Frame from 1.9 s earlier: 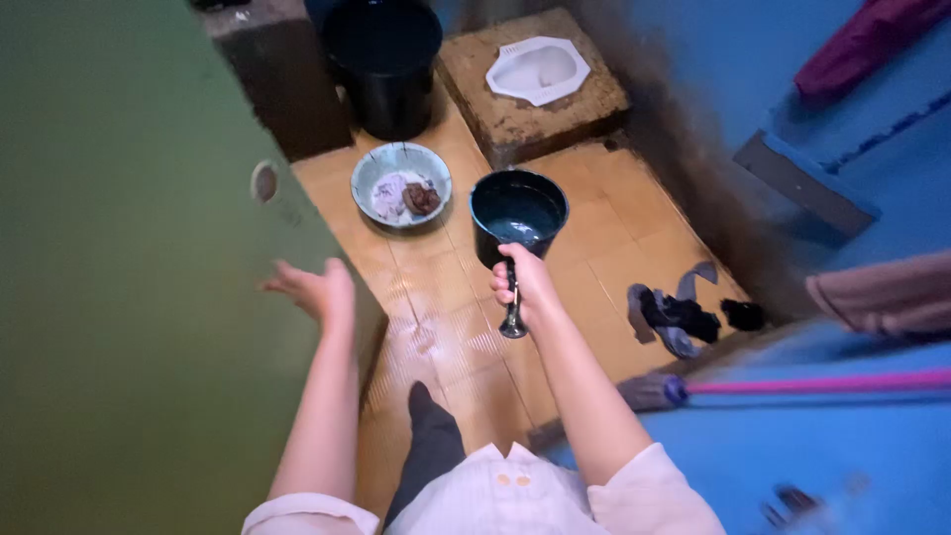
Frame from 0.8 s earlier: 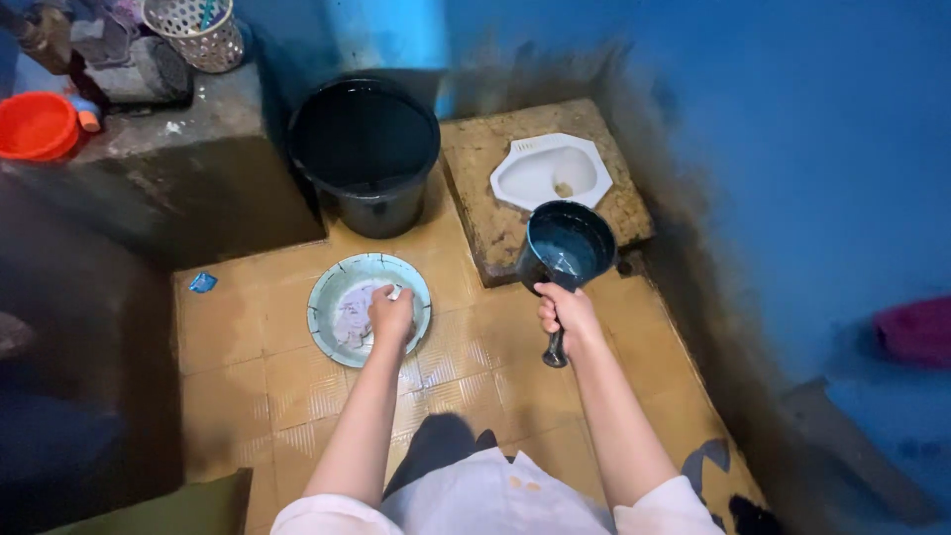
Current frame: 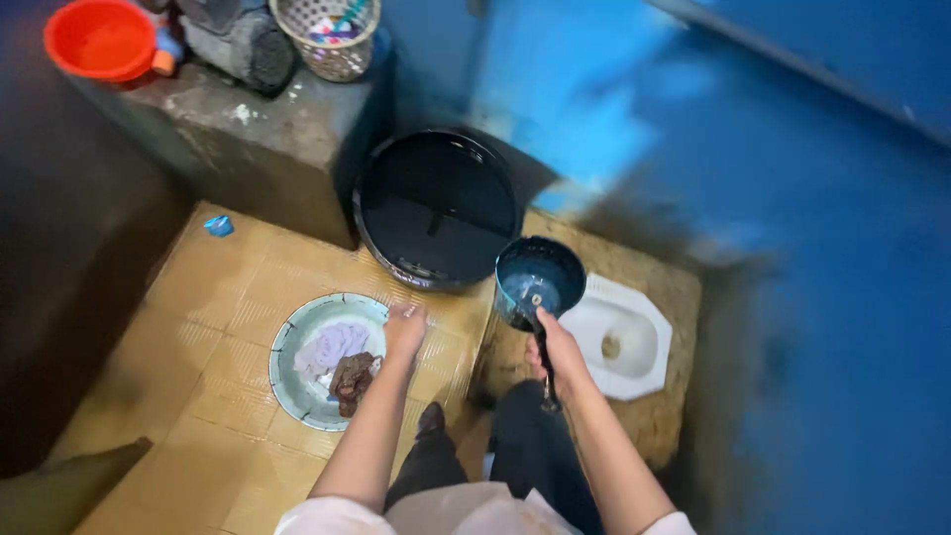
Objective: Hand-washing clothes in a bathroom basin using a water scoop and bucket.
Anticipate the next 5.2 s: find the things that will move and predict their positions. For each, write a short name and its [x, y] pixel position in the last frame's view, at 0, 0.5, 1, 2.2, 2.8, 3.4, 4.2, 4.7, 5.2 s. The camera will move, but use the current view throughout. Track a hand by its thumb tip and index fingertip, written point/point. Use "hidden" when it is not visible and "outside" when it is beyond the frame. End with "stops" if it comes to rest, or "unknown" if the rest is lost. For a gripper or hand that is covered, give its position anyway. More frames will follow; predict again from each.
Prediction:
dark water scoop with handle: [538, 282] [477, 216] [452, 205] [335, 258] [348, 254] [398, 205] stops
white cloth: hidden [311, 358] [311, 358] [311, 358] [311, 358] [311, 358] [339, 337] [284, 378] [273, 452]
lavender cloth: [333, 346] [333, 346] [333, 346] [333, 346] [333, 346] [333, 346] [385, 320] [316, 387] [303, 451]
brown patterned cloth: [352, 380] [352, 380] [352, 380] hidden hidden [355, 370] [374, 352] [325, 423] [301, 481]
left hand: [421, 305]/[407, 305] [410, 308]/[395, 319] [419, 325]/[410, 332] [343, 282]/[337, 287] [330, 283]/[329, 285] [360, 377]/[339, 387] [376, 366]/[351, 371] [333, 421]/[320, 452] [304, 453]/[280, 475]
right hand: [542, 309]/[536, 341] [487, 245]/[493, 247] [474, 242]/[473, 234] [346, 271]/[368, 268] [377, 272]/[369, 260] [366, 307]/[356, 285] [355, 335]/[346, 324] [294, 381]/[292, 373] [290, 421]/[276, 409]

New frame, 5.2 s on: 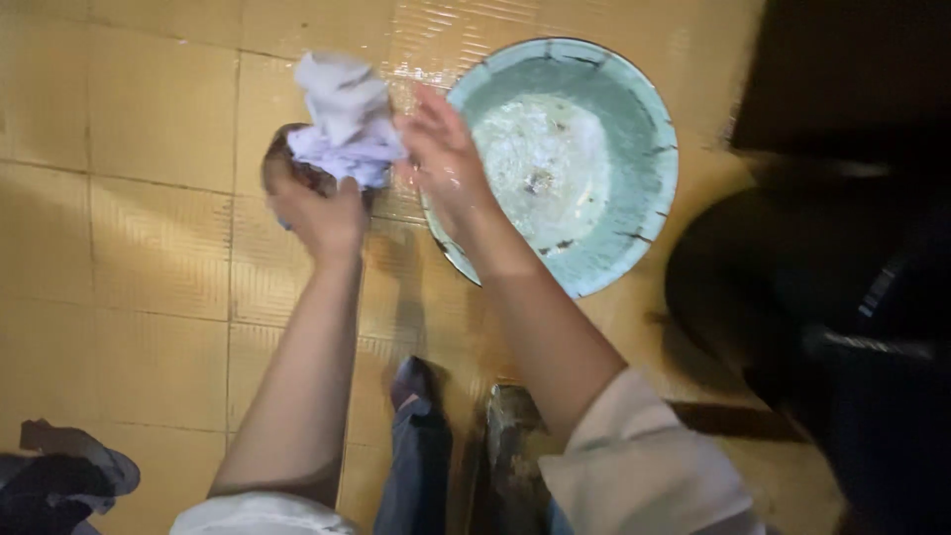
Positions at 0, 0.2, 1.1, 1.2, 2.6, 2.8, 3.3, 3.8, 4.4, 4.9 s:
dark water scoop with handle: outside outside outside [929, 299] [716, 193] [628, 216] [676, 245] [846, 208] [860, 218] [807, 214]
pale green enamel basin: [550, 168] [540, 167] [510, 168] [510, 168] [510, 168] [510, 168] [526, 182] [539, 176] [559, 80] [632, 146]
brown patterned cloth: [302, 171] [306, 191] stops
left hand: [348, 170]/[297, 133] [453, 199]/[415, 171] [754, 261]/[732, 231] [775, 264]/[753, 230] [570, 177]/[562, 169] [510, 217]/[489, 194] [477, 254]/[472, 255] [528, 126]/[517, 118] [609, 102]/[622, 83] [550, 97]/[545, 75]
right hand: [403, 126]/[418, 86] [654, 207]/[695, 204] [842, 352]/[846, 345] [790, 336]/[801, 328] [632, 249]/[663, 269] [585, 276]/[613, 259] [602, 300]/[622, 295] [708, 273]/[731, 281] [718, 294]/[737, 306] [691, 292]/[707, 296]

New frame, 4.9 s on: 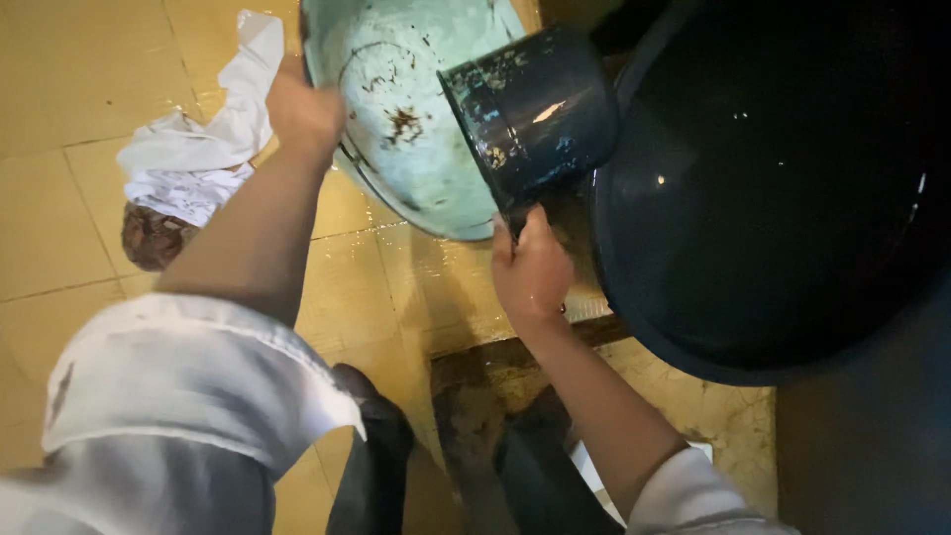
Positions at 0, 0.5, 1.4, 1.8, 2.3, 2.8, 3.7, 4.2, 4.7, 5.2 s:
dark water scoop with handle: [530, 116] [471, 137] [296, 148] [331, 141] [326, 125] [321, 122] [558, 192] [756, 161] [685, 223] [249, 282]
pale green enamel basin: [419, 104] [400, 87] [417, 88] stops
white cloth: [215, 119] [215, 119] [221, 160] [242, 160] [231, 195] [285, 328] outside [447, 462] [529, 432] outside
left hand: [329, 86]/[318, 68] [377, 162]/[370, 153] [241, 176]/[218, 181] [260, 185]/[238, 184] [317, 207]/[329, 236] [365, 329]/[345, 299] [332, 418]/[341, 399] [382, 349]/[360, 366] [408, 316]/[354, 309] [304, 394]/[306, 362]
right hand: [498, 218]/[520, 216] [448, 232]/[468, 231] [297, 199]/[312, 187] [338, 215]/[348, 187] [324, 258]/[344, 212] [365, 324]/[363, 265] [534, 332]/[551, 282] [737, 239]/[757, 210] [662, 310]/[674, 297] [357, 463]/[407, 413]

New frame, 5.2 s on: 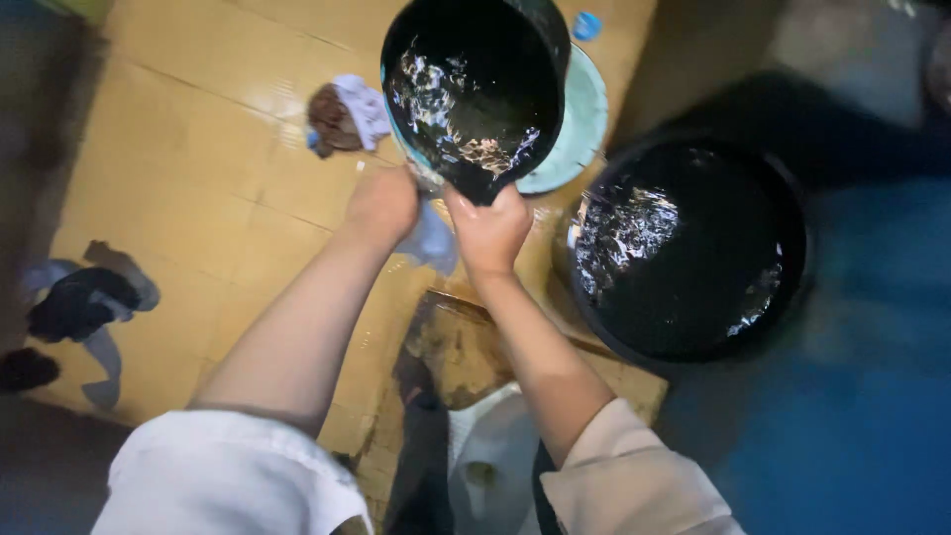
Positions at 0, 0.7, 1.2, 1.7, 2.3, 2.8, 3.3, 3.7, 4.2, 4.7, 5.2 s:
dark water scoop with handle: [475, 92] outside outside outside [243, 46] [692, 228] [640, 260] [624, 246] [461, 96] outside outside
white cloth: [428, 230] [253, 207] [171, 193] [121, 172] [188, 168] [305, 206] [360, 215] [385, 214] [348, 210] [276, 188] [157, 155]
left hand: [409, 189]/[413, 181] [250, 143]/[245, 125] [110, 77]/[129, 83] [45, 55]/[49, 59] [152, 108]/[146, 120] [267, 149]/[255, 172] [315, 165]/[319, 166] [344, 160]/[345, 183] [338, 179]/[330, 158] [265, 140]/[260, 139] [111, 87]/[141, 91]
right hand: [451, 185]/[478, 181] [169, 95]/[198, 60] outside/[43, 34] [33, 79]/[75, 57] [288, 147]/[297, 116] [645, 270]/[666, 270] [616, 298]/[628, 303] [608, 286]/[603, 302] [412, 187]/[440, 177] [222, 92]/[250, 59] [135, 77]/[168, 38]

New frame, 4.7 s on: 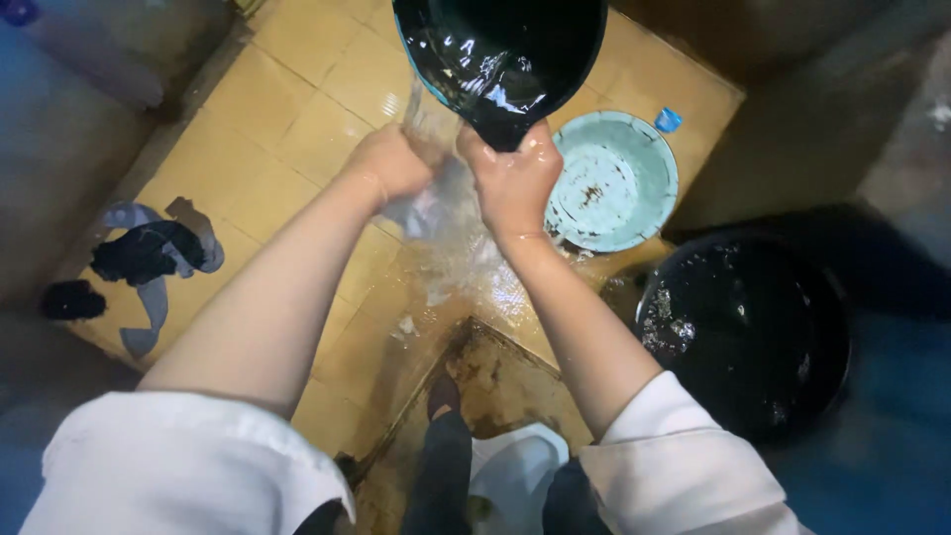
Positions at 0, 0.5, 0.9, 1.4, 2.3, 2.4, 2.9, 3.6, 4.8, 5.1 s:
dark water scoop with handle: [499, 53] [436, 42] [426, 34] [455, 61] [501, 52] [572, 50] [504, 109] [490, 92] [734, 274] [751, 361]
white cloth: [422, 201] [367, 156] [381, 170] [356, 103] [407, 150] [433, 156] [439, 173] [404, 206] [504, 211] [507, 234]
left hand: [430, 161]/[422, 158] [359, 97]/[376, 105] [395, 113]/[385, 112] [317, 66]/[321, 57] [379, 188]/[361, 155] [364, 189]/[340, 140] [423, 141]/[432, 145] [371, 249]/[314, 203] [513, 188]/[501, 183] [517, 179]/[496, 203]
right hand: [466, 128]/[492, 108] [413, 103]/[446, 81] [405, 114]/[426, 84] [390, 174]/[442, 114] [444, 129]/[494, 52] [499, 126]/[563, 43] [458, 233]/[493, 151] [439, 206]/[472, 147] [691, 316]/[709, 315] [713, 393]/[729, 391]

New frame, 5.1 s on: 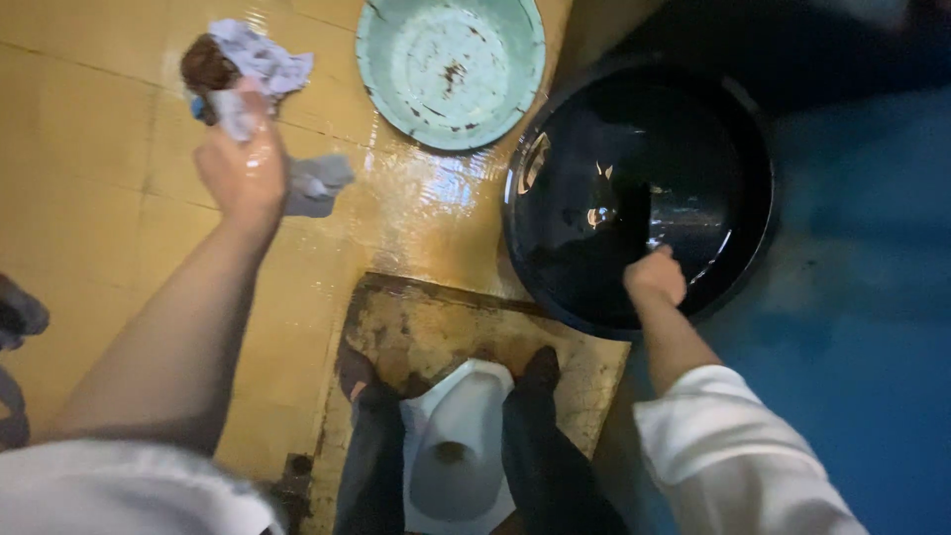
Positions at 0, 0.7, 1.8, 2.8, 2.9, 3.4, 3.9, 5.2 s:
dark water scoop with handle: [676, 215] [573, 188] outside outside outside [561, 96] [634, 240] outside
white cloth: [297, 171] [354, 189] [49, 166] [62, 123] [94, 141] [215, 182] [345, 210] [199, 211]
left hand: [260, 87]/[264, 132] [344, 142]/[337, 155] outside [16, 52]/outside [25, 44]/outside [113, 40]/[160, 104] [295, 123]/[301, 159] [164, 117]/[120, 94]
right hand: [642, 267]/[660, 257] [534, 257]/[546, 252] outside outside outside [527, 174]/[571, 159] [595, 276]/[614, 261] [152, 70]/[162, 65]

